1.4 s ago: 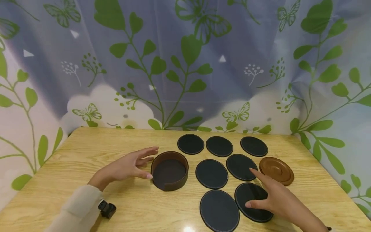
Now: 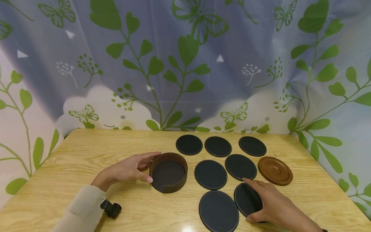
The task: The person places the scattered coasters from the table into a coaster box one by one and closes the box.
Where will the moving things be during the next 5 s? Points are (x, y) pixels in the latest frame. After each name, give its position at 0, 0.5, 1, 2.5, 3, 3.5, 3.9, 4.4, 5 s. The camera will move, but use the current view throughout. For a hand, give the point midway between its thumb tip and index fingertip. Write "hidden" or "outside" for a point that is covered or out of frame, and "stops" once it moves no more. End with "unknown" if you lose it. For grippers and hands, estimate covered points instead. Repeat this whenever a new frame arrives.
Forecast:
black round coaster: (251, 202) (250, 197) (239, 185) (168, 168) (166, 169) (166, 169) (167, 174) stops
right hand: (242, 193) (241, 191) (229, 181) (163, 163) (161, 164) (161, 166) (161, 166) (164, 166) (189, 177)

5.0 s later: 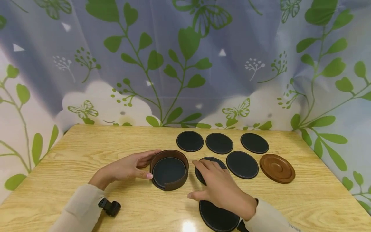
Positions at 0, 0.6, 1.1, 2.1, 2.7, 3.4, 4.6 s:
black round coaster: (219, 212) (219, 212) (217, 209) (214, 207) (206, 190) (187, 171) (166, 165)
right hand: (190, 175) (205, 196) (206, 202) (202, 202) (198, 185) (180, 168) (161, 160)

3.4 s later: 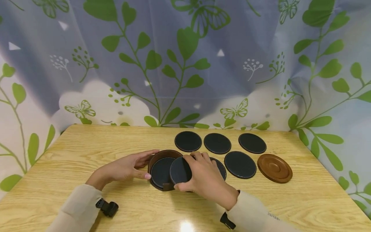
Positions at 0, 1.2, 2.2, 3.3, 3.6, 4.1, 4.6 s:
black round coaster: (185, 171) (164, 165) (166, 168) stops
right hand: (178, 168) (159, 161) (159, 163) (180, 156) (190, 156) (199, 159) (199, 164)

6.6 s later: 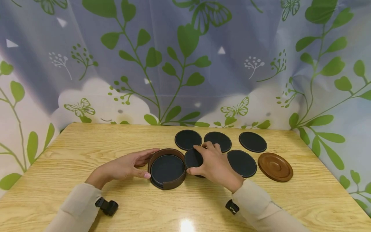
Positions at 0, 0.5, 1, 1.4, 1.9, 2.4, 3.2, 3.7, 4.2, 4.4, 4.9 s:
black round coaster: (199, 161) (180, 162) (166, 164) (164, 166) (164, 166) (164, 167) stops
right hand: (190, 155) (172, 156) (158, 159) (156, 161) (158, 162) (158, 161) (158, 161) (163, 160) (193, 152) (209, 151) (227, 152)

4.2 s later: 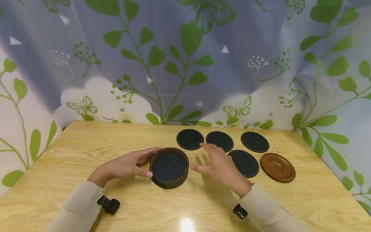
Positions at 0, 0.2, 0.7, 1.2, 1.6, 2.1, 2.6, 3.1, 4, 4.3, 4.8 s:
black round coaster: (243, 163) (243, 163) (243, 163) (241, 163) (240, 163) (239, 163) (238, 163) (229, 165) (203, 160) (189, 159) (174, 162)
right hand: (195, 151) (211, 151) (229, 152) (231, 155) (230, 157) (230, 157) (228, 158) (220, 158) (195, 154) (183, 154) (168, 157)

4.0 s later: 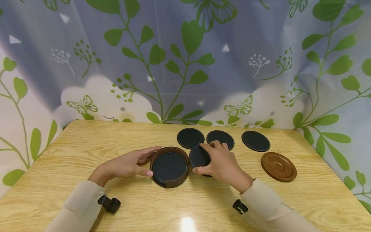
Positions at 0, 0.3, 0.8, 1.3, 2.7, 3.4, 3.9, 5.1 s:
black round coaster: (203, 160) (190, 159) (175, 161) (167, 163) (168, 165) stops
right hand: (196, 153) (184, 153) (168, 156) (162, 158) (163, 158) (182, 146) (213, 139) (244, 133)

